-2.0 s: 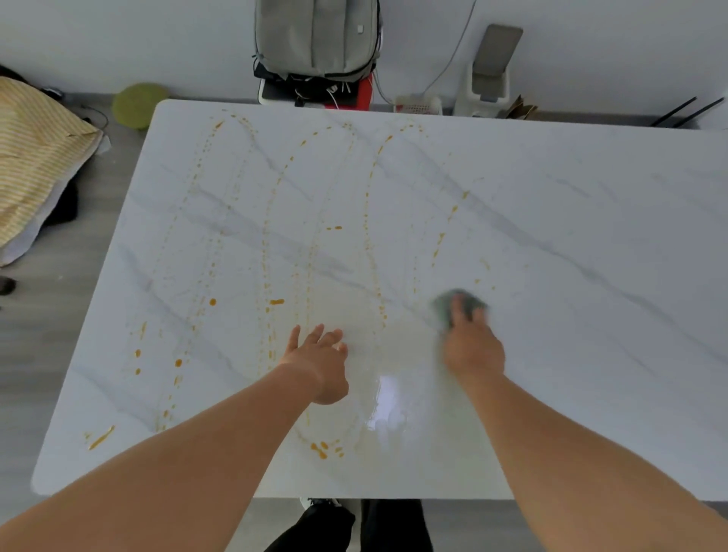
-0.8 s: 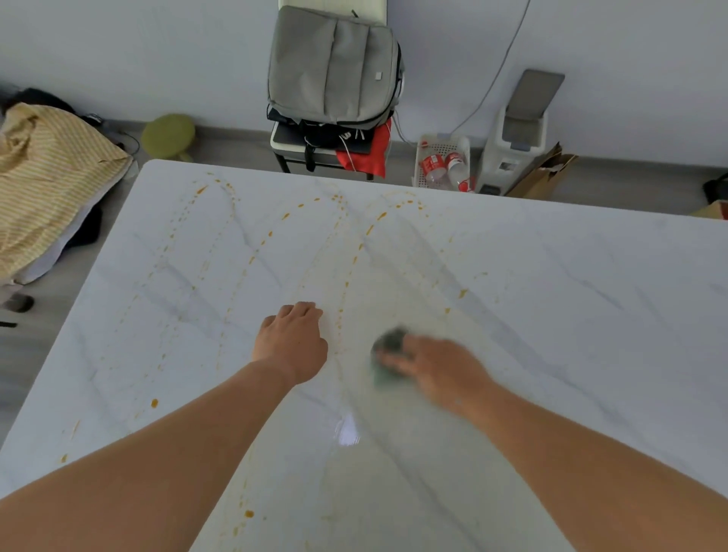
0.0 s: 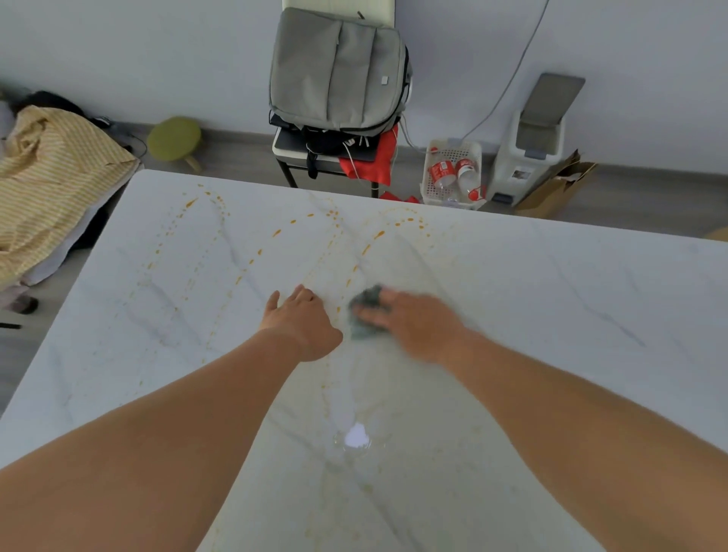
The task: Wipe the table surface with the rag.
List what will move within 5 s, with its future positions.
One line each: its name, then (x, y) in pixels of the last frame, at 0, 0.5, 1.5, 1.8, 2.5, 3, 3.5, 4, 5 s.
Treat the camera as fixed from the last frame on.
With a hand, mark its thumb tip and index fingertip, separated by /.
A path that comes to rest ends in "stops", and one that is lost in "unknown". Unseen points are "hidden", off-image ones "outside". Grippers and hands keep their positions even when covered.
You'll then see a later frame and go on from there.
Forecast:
green-gray rag with hanging loop: (369, 312) (421, 217) (481, 242) (500, 286) (328, 542) outside outside (323, 496) (297, 404)
left hand: (331, 329)/(314, 298) (324, 330)/(317, 300) (323, 340)/(315, 296) (325, 331)/(318, 297) (270, 468)/(292, 470) outside outside outside (276, 402)/(256, 336)
right hand: (391, 313)/(354, 300) (428, 238)/(416, 206) (480, 262)/(477, 231) (501, 314)/(486, 275) outside/(307, 536) outside outside (312, 539)/(311, 474) (318, 432)/(283, 402)

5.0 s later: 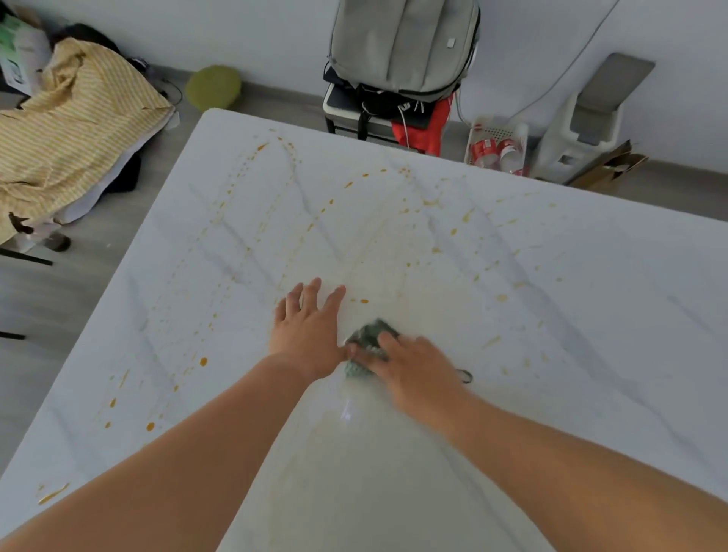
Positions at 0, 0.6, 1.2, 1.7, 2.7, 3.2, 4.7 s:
green-gray rag with hanging loop: (371, 347) (472, 177) (554, 204) (457, 313) outside outside (259, 336)
left hand: (354, 342)/(336, 278) (359, 342)/(344, 257) (363, 343)/(354, 255) (272, 374)/(295, 336) (158, 465)/(202, 407) (155, 463)/(206, 410) (197, 321)/(206, 329)
right hand: (390, 375)/(357, 344) (467, 203)/(473, 166) (541, 230)/(566, 204) (436, 334)/(464, 304) outside/(210, 544) outside (250, 366)/(259, 323)

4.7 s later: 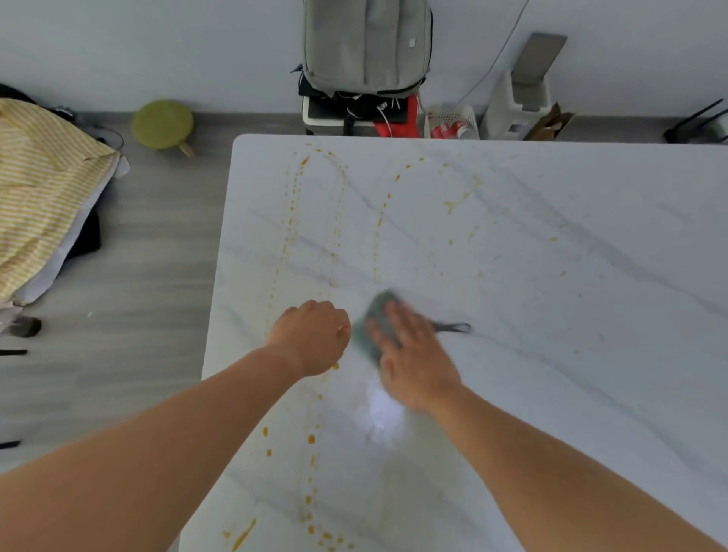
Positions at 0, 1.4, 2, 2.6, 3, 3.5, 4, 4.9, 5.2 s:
green-gray rag with hanging loop: (383, 326) (448, 137) (462, 154) (340, 308) (319, 411) (376, 411) (408, 483) (287, 477) (291, 409)
left hand: (343, 323)/(343, 331) (365, 261)/(335, 192) (358, 256)/(342, 190) (234, 305)/(241, 277) (206, 389)/(226, 337) (201, 429)/(219, 350) (193, 446)/(218, 385) (196, 449)/(217, 387) (166, 392)/(195, 353)
right hand: (387, 354)/(377, 315) (437, 147)/(446, 125) (447, 167)/(458, 144) (355, 326)/(328, 303) (332, 437)/(301, 407) (373, 444)/(374, 398) (380, 516)/(399, 464) (265, 517)/(279, 464) (275, 433)/(295, 393)

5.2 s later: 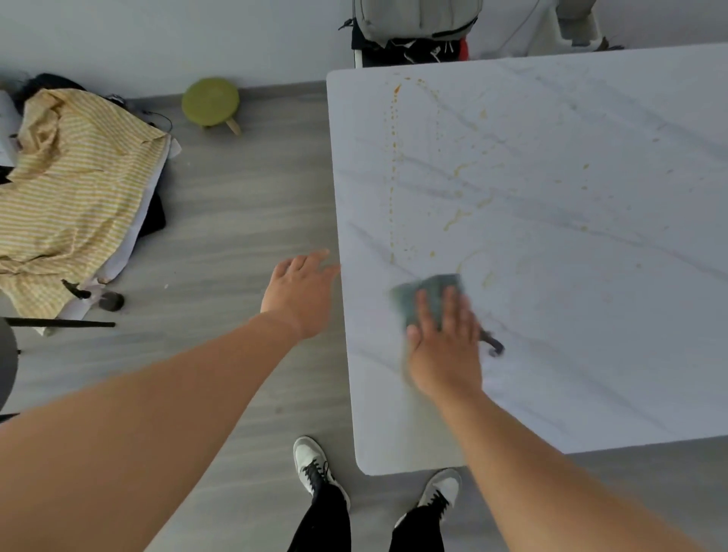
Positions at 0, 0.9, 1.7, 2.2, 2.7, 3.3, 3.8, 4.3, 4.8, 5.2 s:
green-gray rag with hanging loop: (430, 304) (445, 264) (443, 194) (377, 167) (414, 124) (404, 63) (367, 106) (548, 81) (521, 65) (514, 97)
left hand: (320, 292)/(337, 259) (310, 238)/(348, 204) (317, 160)/(329, 151) (343, 161)/(349, 99) (339, 130)/(352, 114) (320, 57)/(332, 65) (394, 42)/(401, 54) (447, 60)/(443, 71) (446, 65)/(444, 69) (442, 73)/(435, 75)
right hand: (420, 325)/(430, 292) (421, 274)/(445, 251) (417, 204)/(442, 185) (369, 188)/(370, 159) (407, 141)/(414, 119) (384, 74)/(403, 53) (361, 124)/(368, 103) (524, 97)/(537, 75) (508, 81)/(504, 67) (490, 113)/(507, 91)

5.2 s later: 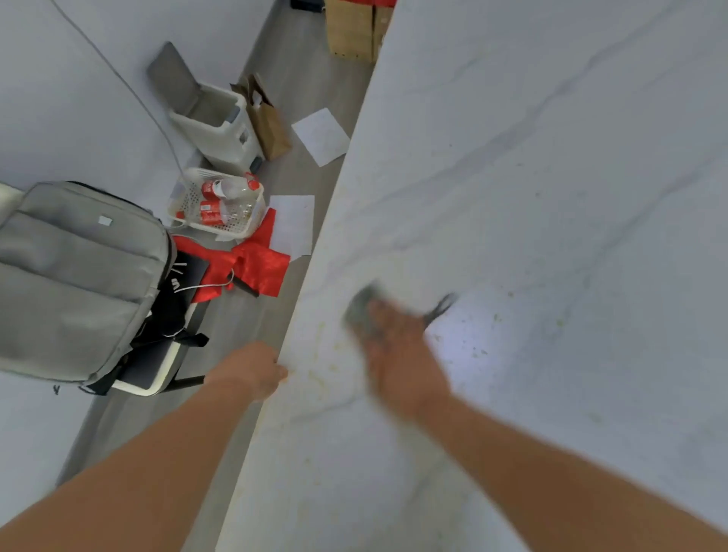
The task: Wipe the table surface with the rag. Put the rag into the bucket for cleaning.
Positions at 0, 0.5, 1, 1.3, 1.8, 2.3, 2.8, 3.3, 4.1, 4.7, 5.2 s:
green-gray rag with hanging loop: (370, 312) (389, 435) outside outside outside outside outside outside outside outside outside
left hand: (280, 370)/(274, 375) (312, 443)/(328, 416) outside outside outside outside outside outside outside outside outside
right hand: (378, 351)/(358, 316) (389, 479)/(378, 433) outside outside outside outside outside outside outside outside outside

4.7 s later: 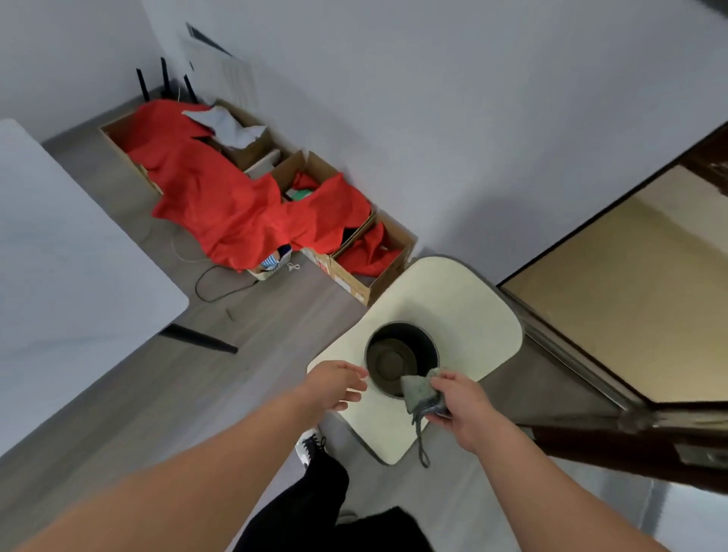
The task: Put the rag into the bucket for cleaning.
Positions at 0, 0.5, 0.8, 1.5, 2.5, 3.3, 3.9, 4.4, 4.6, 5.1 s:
green-gray rag with hanging loop: (423, 395) (391, 349) (393, 356) (390, 357) (388, 360) hidden hidden hidden hidden (393, 361)
left hand: (357, 379)/(363, 379) (356, 360)/(363, 361) (379, 345)/(387, 346) (386, 347)/(390, 352) (387, 356)/(395, 353) (379, 350)/(386, 349) (385, 356)/(394, 354) (382, 357)/(389, 353) (379, 350)/(385, 350) (379, 347)/(393, 349)
right hand: (431, 381)/(430, 376) (404, 359)/(396, 363) (390, 373)/(389, 379) (390, 371)/(386, 363) (388, 355)/(390, 368) (395, 349)/(396, 353) (382, 348)/(389, 359) (389, 359)/(384, 352) (398, 354)/(396, 357) (387, 352)/(395, 352)

